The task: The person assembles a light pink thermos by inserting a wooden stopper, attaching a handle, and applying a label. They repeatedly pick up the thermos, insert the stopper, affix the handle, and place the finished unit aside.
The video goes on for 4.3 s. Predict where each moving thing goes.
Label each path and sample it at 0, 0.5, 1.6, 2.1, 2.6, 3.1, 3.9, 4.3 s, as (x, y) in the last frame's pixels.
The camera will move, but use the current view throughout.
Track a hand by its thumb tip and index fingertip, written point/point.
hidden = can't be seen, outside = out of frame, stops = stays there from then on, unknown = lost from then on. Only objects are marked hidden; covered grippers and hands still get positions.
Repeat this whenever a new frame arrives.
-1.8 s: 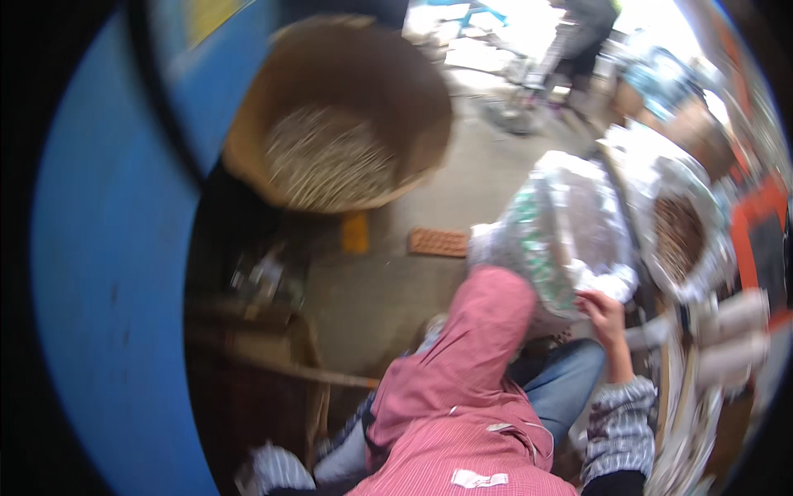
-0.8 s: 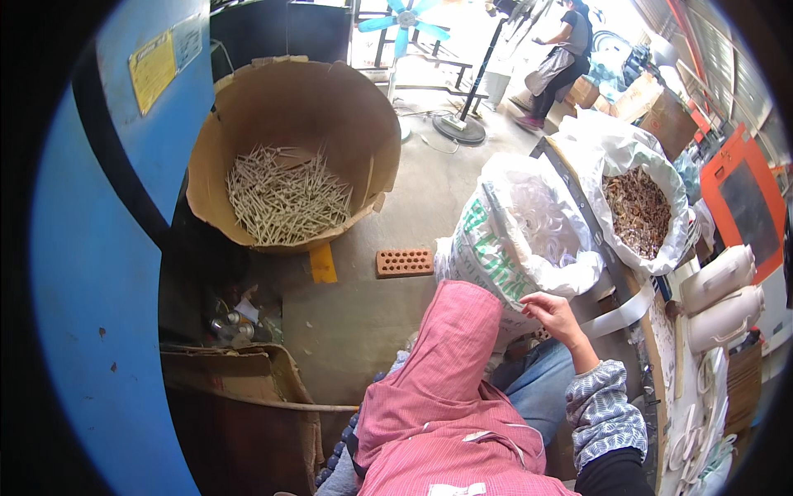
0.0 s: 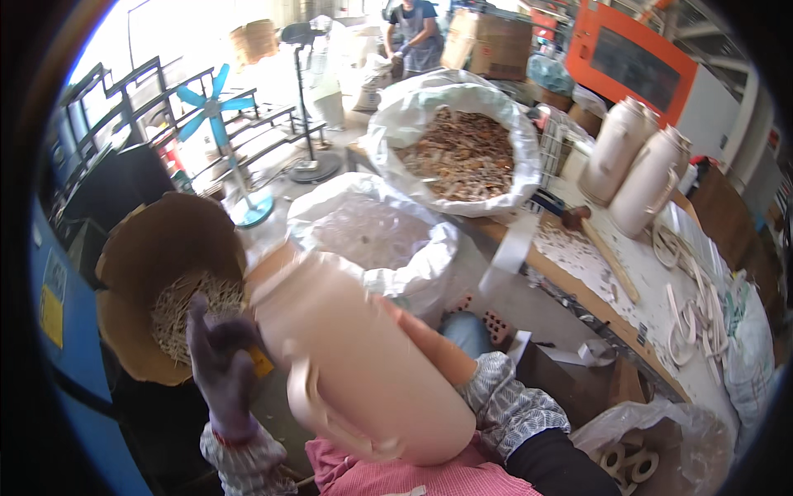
light pink thermos: (362, 362) (367, 376) (317, 336) (307, 334) (164, 245) (391, 289) (411, 297) (449, 316)
clear sealing ring: hidden hidden hidden hidden (394, 228) (472, 250) (471, 306) hidden
left hand: (246, 358)/(216, 297) (277, 333)/(271, 265) (213, 328)/(200, 315) (263, 342)/(248, 339) (159, 228)/(146, 216) (399, 321)/(394, 294) (478, 327)/(492, 257) (454, 338)/(485, 308)
right hand: (396, 306)/(357, 302) (388, 344)/(354, 340) (460, 331)/(455, 316) (369, 321)/(363, 312) (396, 247)/(391, 231) (470, 259)/(469, 263) (475, 310)/(470, 302) (486, 348)/(478, 340)

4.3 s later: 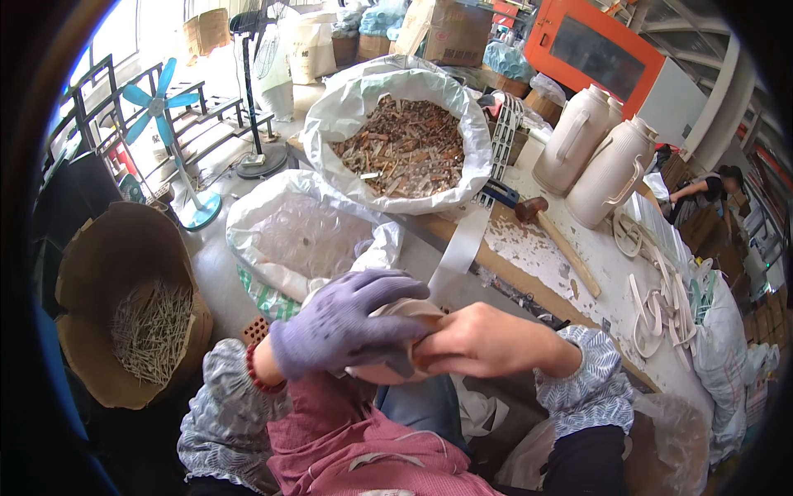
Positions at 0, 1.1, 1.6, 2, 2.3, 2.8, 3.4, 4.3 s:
light pink thermos: (387, 337) (339, 351) (332, 370) (327, 363) (317, 360) (322, 359) (329, 359) (340, 403)
long white label strip: (468, 236) (496, 247) (487, 262) (501, 245) (498, 256) stops
left hand: (395, 359)/(426, 327) (467, 347)/(480, 335) (292, 274)/(290, 272) (280, 281)/(276, 276) (284, 325)/(273, 289) (303, 330)/(298, 304) (303, 333)/(302, 302) (297, 382)/(293, 363)
right hand: (431, 368)/(422, 360) (488, 201)/(494, 185) (481, 246)/(482, 238) (499, 257)/(501, 250) (410, 323)/(411, 319) (331, 343)/(333, 344) (331, 335)/(349, 328) (414, 163)/(416, 159)

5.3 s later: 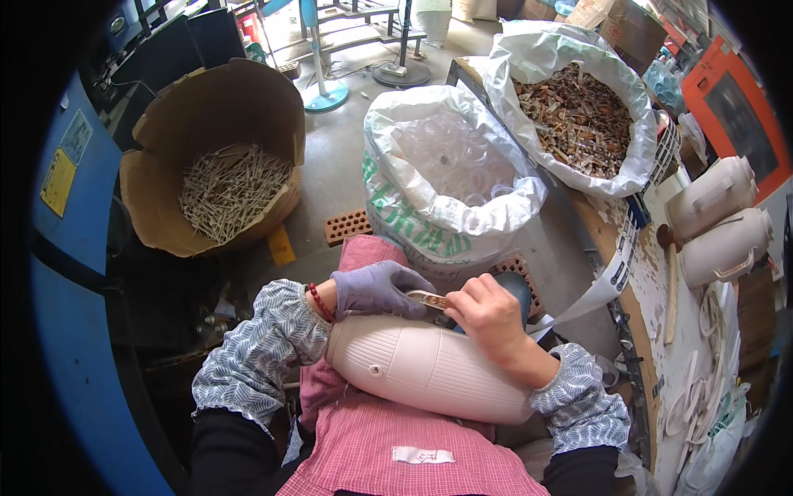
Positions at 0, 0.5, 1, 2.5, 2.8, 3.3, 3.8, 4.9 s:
light pink thermos: (428, 368) (426, 368) (427, 353) (417, 347) (416, 342) (451, 375) (469, 335) (367, 261)
copper-colored handle insert: hidden hidden hidden (400, 359) (447, 334) (498, 303) (529, 283) (319, 202)
left hand: (425, 315)/(430, 296) (426, 305)/(422, 305) (416, 344)/(431, 313) (383, 375)/(399, 334) (388, 378)/(403, 348) (489, 302)/(488, 297) (464, 253)/(474, 268) (239, 259)/(261, 257)
right hand: (452, 312)/(453, 301) (443, 316)/(449, 308) (561, 156)/(563, 155) (414, 377)/(413, 365) (416, 385)/(422, 354) (545, 383)/(552, 380) (504, 486)/(512, 493) (549, 313)/(533, 296)

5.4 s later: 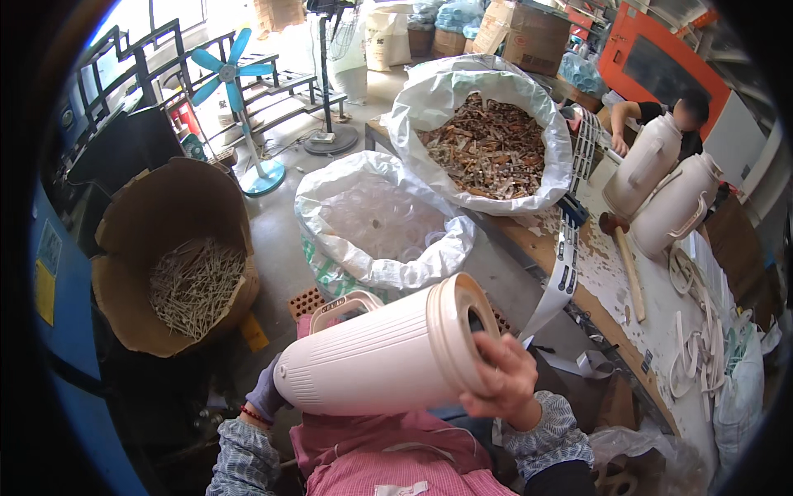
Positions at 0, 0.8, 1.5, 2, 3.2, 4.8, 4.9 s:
light pink thermos: (378, 356) (361, 360) (398, 424) (398, 424) (400, 396) hidden hidden
light pink thermos: hidden hidden hidden hidden hidden (249, 486) outside
long white label strip: (564, 267) (564, 267) (564, 267) (564, 267) (564, 267) (584, 300) (575, 293)
U-shaped pink carrying handle: (686, 364) (686, 364) (536, 340) (407, 308) (410, 256) hidden hidden
left hand: (281, 353)/(291, 350) (329, 347)/(327, 328) (490, 391)/(493, 365) (376, 394)/(370, 387) (354, 328)/(364, 332) (228, 470)/(221, 470) outside
right hand: (453, 388)/(464, 361) (653, 347)/(667, 334) (592, 354)/(583, 302) (452, 383)/(440, 372) (468, 336)/(433, 320) (592, 275)/(592, 268) (591, 267)/(592, 259)

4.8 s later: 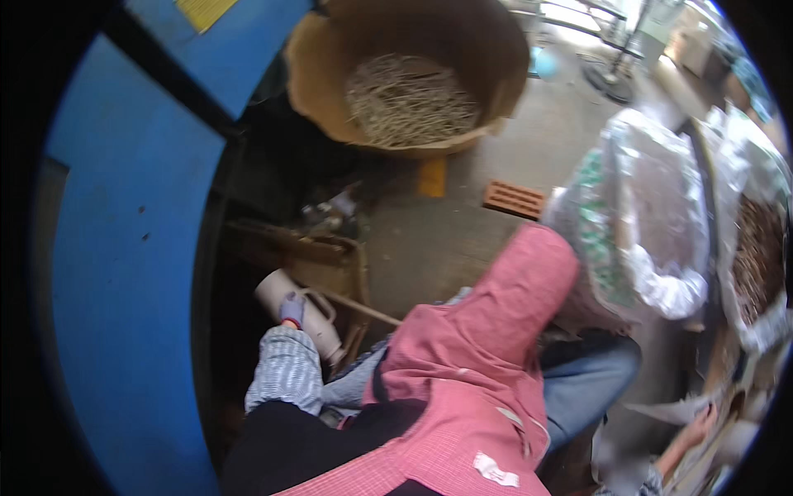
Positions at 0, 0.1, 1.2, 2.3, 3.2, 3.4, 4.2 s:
light pink thermos: (301, 315) (293, 337) (538, 285) (574, 341) (579, 352) (579, 357) (541, 262)
long white label strip: (688, 408) (687, 395) (722, 375) stops
small dark label sticker: hidden hidden hidden (603, 331) (589, 335) (581, 330) hidden
left hand: (294, 290)/(287, 285) (289, 327)/(282, 324) (463, 384)/(484, 380) (616, 262)/(626, 230) (575, 326)/(627, 265) (585, 323)/(631, 265) (465, 217)/(439, 187)
right hand: (706, 395)/(710, 390) (711, 388)/(715, 382) (682, 331)/(699, 285) (615, 338)/(621, 338) (596, 336)/(601, 340) (600, 329)/(614, 333) (633, 214)/(629, 200)

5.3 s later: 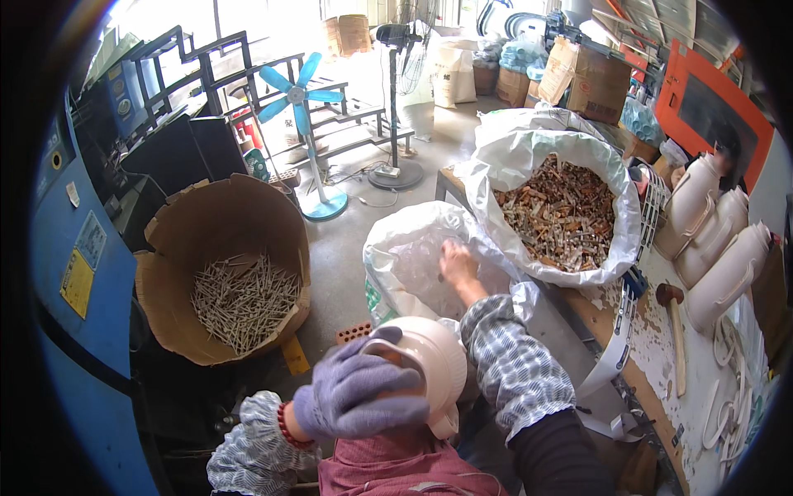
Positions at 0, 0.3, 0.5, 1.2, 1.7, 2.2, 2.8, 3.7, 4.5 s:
light pink thermos: (415, 368) (415, 359) (457, 374) (492, 395) (469, 404) (477, 397) (436, 347) (455, 471) (446, 473)
clear sealing ring: hidden (470, 272) (522, 298) hidden hidden hidden hidden hidden hidden
copper-colored handle insert: hidden hidden hidden hidden hidden hidden hidden (474, 365) (445, 418)
left hand: (412, 418)/(412, 404) (426, 410)/(386, 321) (471, 412)/(479, 344) (501, 416)/(511, 396) (484, 429)/(501, 417) (498, 427)/(514, 408) (384, 350)/(375, 308) (449, 423)/(454, 395) (435, 431)/(444, 412)
right hand: (456, 254)/(456, 247) (468, 263)/(467, 257) (525, 284)/(512, 255) (541, 399)/(531, 386) (526, 412)/(525, 404) (527, 405)/(529, 393) (597, 295)/(592, 287) (485, 357)/(483, 354) (462, 427)/(459, 418)

